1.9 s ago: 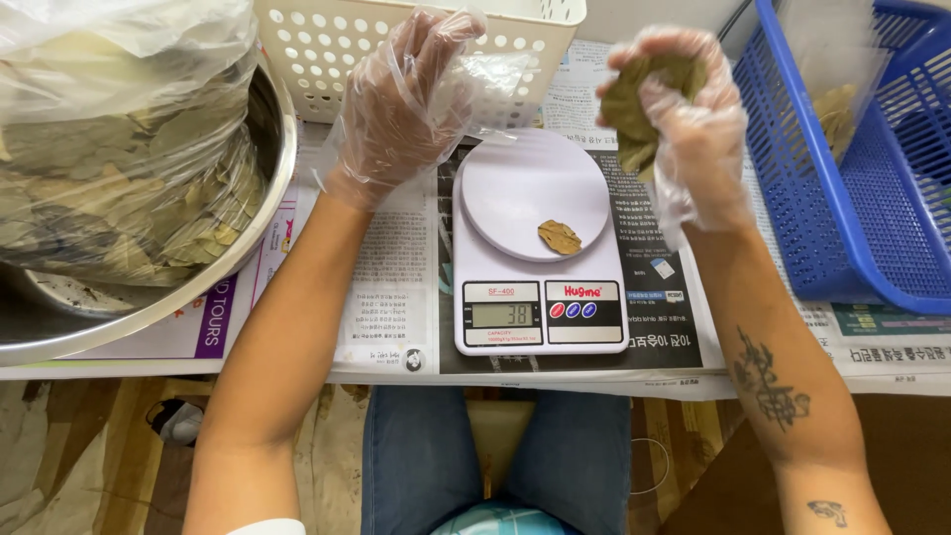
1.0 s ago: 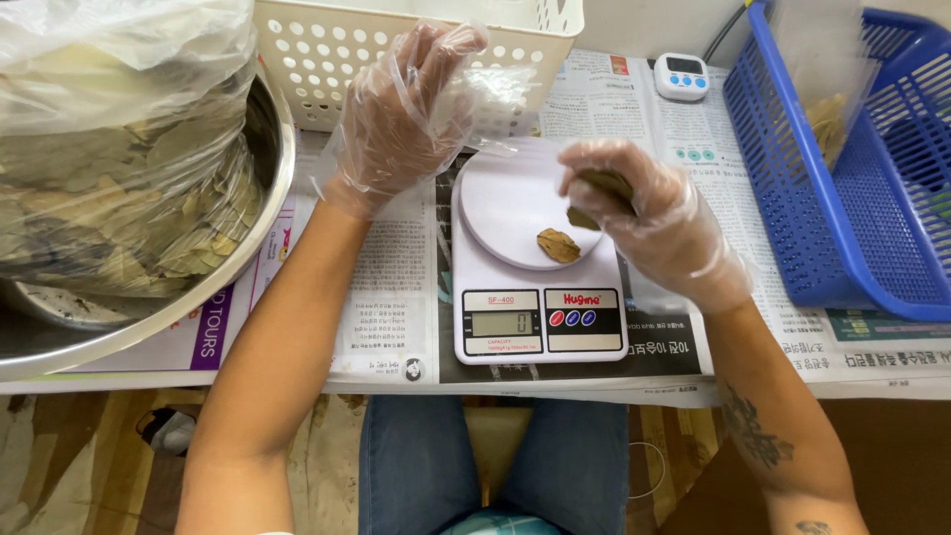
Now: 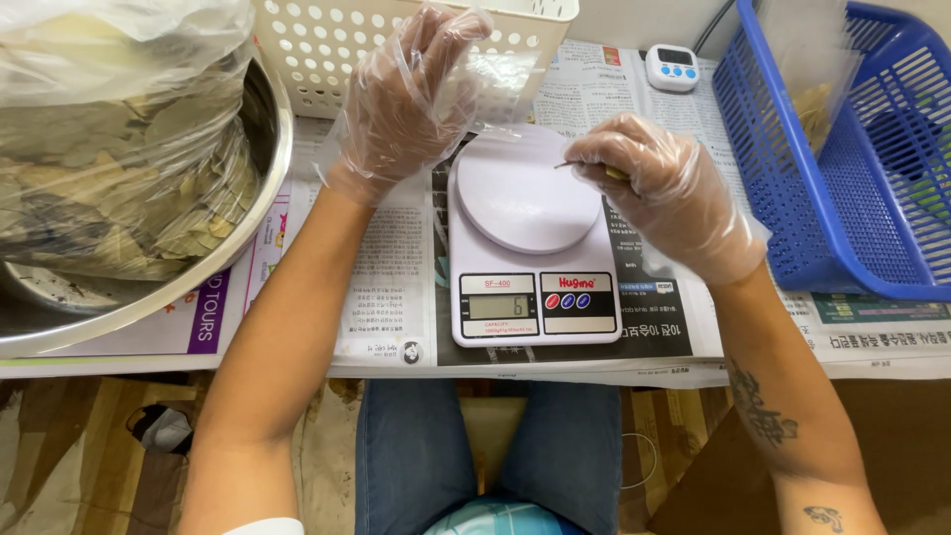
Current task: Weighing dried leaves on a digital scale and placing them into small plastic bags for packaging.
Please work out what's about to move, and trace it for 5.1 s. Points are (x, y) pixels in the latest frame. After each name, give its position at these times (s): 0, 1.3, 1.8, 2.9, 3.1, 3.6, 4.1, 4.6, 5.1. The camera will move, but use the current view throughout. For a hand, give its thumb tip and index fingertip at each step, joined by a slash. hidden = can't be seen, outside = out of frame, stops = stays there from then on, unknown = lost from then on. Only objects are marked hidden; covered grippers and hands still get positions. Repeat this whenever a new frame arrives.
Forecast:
bunch of dried bay leaves: (609, 174) (553, 148) (529, 159) (539, 168) stops
small clear plastic bag: (495, 82) (494, 84) (490, 87) (475, 79) (484, 78) (481, 82) (480, 83) (497, 103) (504, 100)
small green bay leaf: hidden hidden hidden (586, 198) (586, 198) (586, 198) (582, 203) (612, 124) hidden
left hand: (468, 64)/(481, 22) (455, 66)/(475, 34) (465, 80)/(451, 36) (445, 62)/(412, 29) (448, 64)/(422, 27) (446, 66)/(423, 25) (448, 67)/(420, 27) (509, 122)/(492, 35) (510, 121)/(503, 24)
right hand: (579, 166)/(571, 156) (552, 137)/(523, 133) (494, 155)/(493, 134) (595, 126)/(582, 100) (571, 193)/(560, 132) (556, 162)/(550, 130) (587, 201)/(586, 175) (620, 110)/(629, 97) (540, 186)/(546, 160)

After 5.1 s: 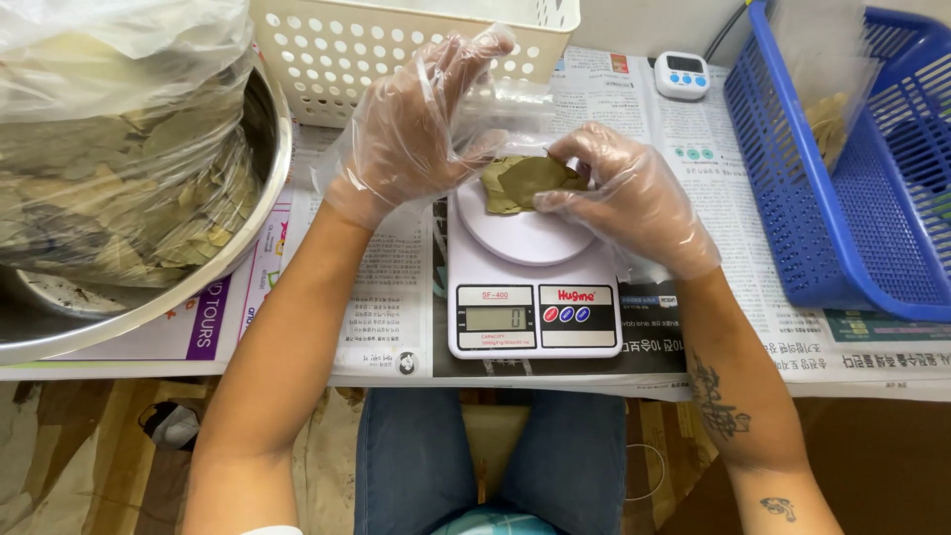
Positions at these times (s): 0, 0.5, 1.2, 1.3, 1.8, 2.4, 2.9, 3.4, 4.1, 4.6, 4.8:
bunch of dried bay leaves: (530, 183) (527, 179) (561, 147) (591, 110) (607, 111) (564, 128) (528, 68) (545, 65) (546, 82) (569, 87) (556, 106)
small clear plastic bag: (505, 114) (491, 106) (491, 101) (498, 101) (514, 117) (531, 128) (511, 85) (520, 91) (525, 109) (549, 113) (540, 125)
left hand: (512, 135)/(503, 39) (509, 115)/(473, 4) (502, 113)/(468, 6) (508, 120)/(472, 9) (529, 134)/(498, 20) (480, 126)/(529, 41) (540, 138)/outside (519, 123)/(492, 21) (540, 184)/(522, 28) (530, 146)/(525, 92) (538, 153)/(545, 101)
right hand: (541, 200)/(548, 174) (555, 184)/(540, 133) (562, 170)/(564, 150) (587, 136)/(585, 113) (595, 131)/(577, 129) (566, 128)/(572, 102) (548, 35)/(546, 24) (554, 87)/(530, 62) (551, 103)/(529, 77) (577, 58)/(574, 65) (560, 61)/(535, 66)

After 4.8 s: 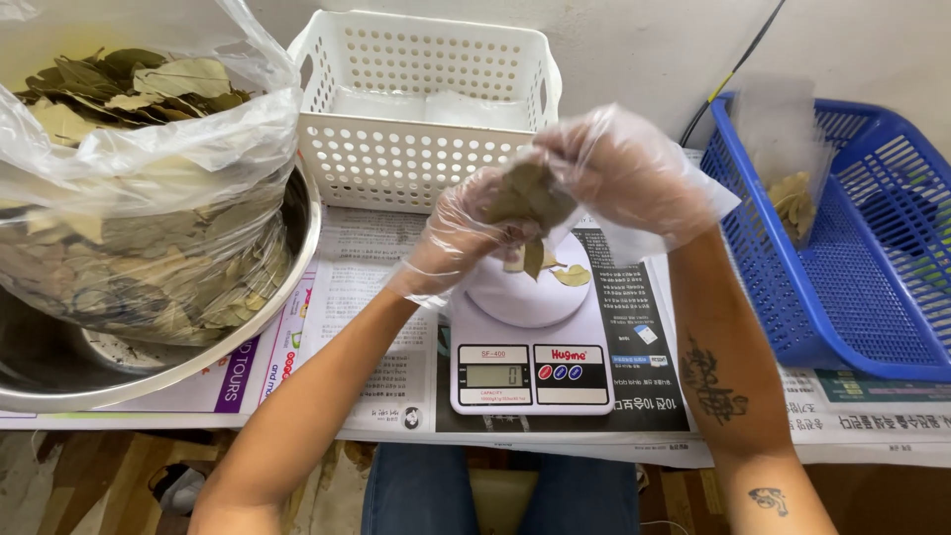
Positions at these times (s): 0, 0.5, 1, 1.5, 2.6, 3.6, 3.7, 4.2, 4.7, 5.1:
bunch of dried bay leaves: (529, 198) (515, 166) (534, 153) (533, 200) (502, 164) (525, 173) (521, 177) (529, 193) (538, 210) (546, 212)
small clear plastic bag: (529, 205) (524, 179) (536, 161) (534, 199) (505, 185) (524, 196) (524, 196) (527, 223) (533, 223) (544, 211)
left hand: (528, 228)/(532, 186) (514, 210)/(511, 176) (497, 198)/(511, 192) (506, 194)/(518, 185) (529, 214)/(505, 174) (565, 198)/(549, 155) (560, 211)/(542, 153) (559, 228)/(550, 186) (537, 167)/(529, 181) (556, 109)/(558, 112)
right hand: (543, 155)/(523, 158) (551, 165)/(535, 140) (551, 138)/(546, 111) (569, 174)/(564, 169) (491, 181)/(511, 184) (544, 166)/(553, 159) (532, 173)/(542, 156) (534, 196)/(532, 179) (569, 150)/(552, 156) (520, 163)/(538, 156)

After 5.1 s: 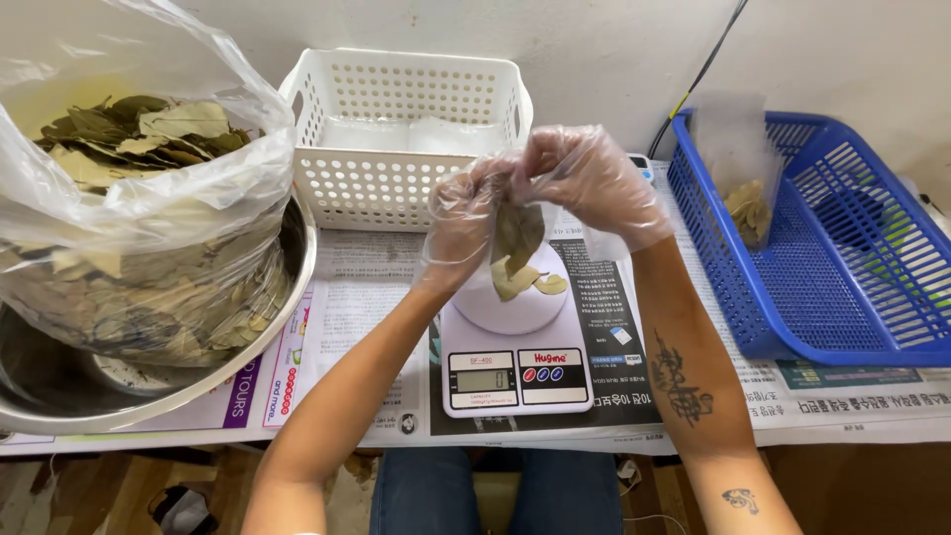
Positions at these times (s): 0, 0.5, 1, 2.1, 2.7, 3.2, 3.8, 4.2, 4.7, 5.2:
bunch of dried bay leaves: (517, 227) (483, 217) (489, 202) (487, 217) (486, 192) (491, 197) (491, 171) (499, 172) (507, 176) (510, 166)
small clear plastic bag: (516, 227) (487, 214) (493, 204) (490, 220) (493, 200) (499, 204) (502, 183) (505, 181) (512, 179) (515, 166)
left hand: (521, 138)/(525, 139) (471, 155)/(480, 144) (463, 163)/(476, 146) (473, 169)/(480, 148) (477, 169)/(478, 142) (502, 193)/(471, 126) (514, 196)/(487, 121) (496, 184)/(489, 158) (490, 187)/(485, 163) (497, 190)/(486, 162)
right hand: (492, 186)/(507, 180) (476, 185)/(478, 172) (507, 125)/(508, 119) (486, 150)/(487, 157) (509, 135)/(512, 119) (519, 185)/(518, 182) (535, 129)/(533, 108) (517, 179)/(524, 157) (529, 206)/(531, 208) (537, 180)/(532, 173)

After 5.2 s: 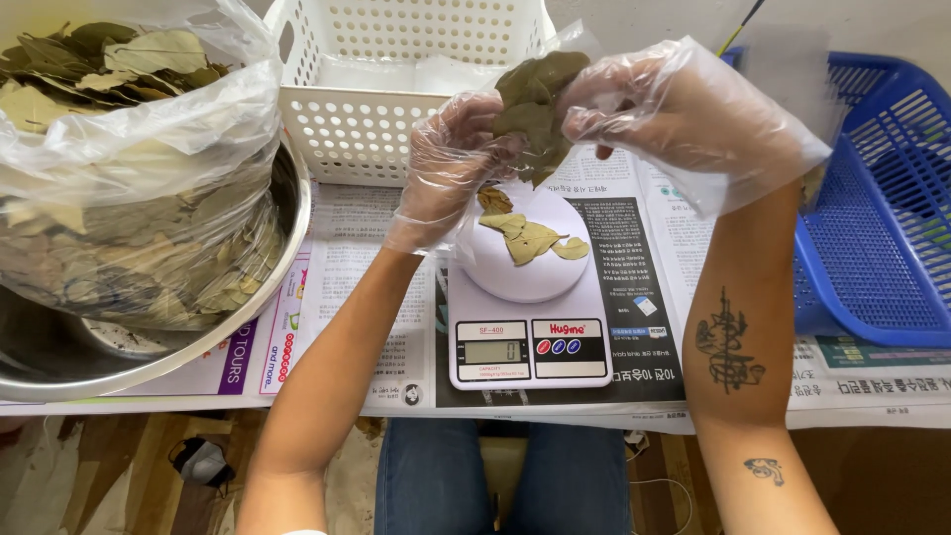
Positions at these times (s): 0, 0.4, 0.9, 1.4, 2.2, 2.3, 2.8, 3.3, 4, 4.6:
bunch of dried bay leaves: (536, 114) (526, 101) (529, 117) (542, 121) (534, 131) (536, 131) (554, 107) (539, 151) (546, 147) (547, 158)
small clear plastic bag: (542, 114) (533, 102) (536, 114) (547, 118) (540, 131) (540, 131) (555, 104) (545, 156) (550, 156) (553, 164)
left hand: (520, 144)/(507, 110) (510, 132)/(496, 101) (512, 132)/(499, 108) (520, 138)/(513, 118) (536, 157)/(526, 116) (534, 157)/(530, 122) (526, 158)/(517, 114) (562, 182)/(561, 145) (543, 175)/(541, 134) (525, 139)/(544, 129)
right hand: (568, 131)/(563, 122) (563, 141)/(562, 127) (546, 146)/(544, 134) (582, 110)/(543, 106) (551, 125)/(552, 109) (548, 127)/(554, 111) (573, 52)/(592, 84) (538, 124)/(535, 122) (540, 118)/(541, 105) (542, 97)/(532, 91)

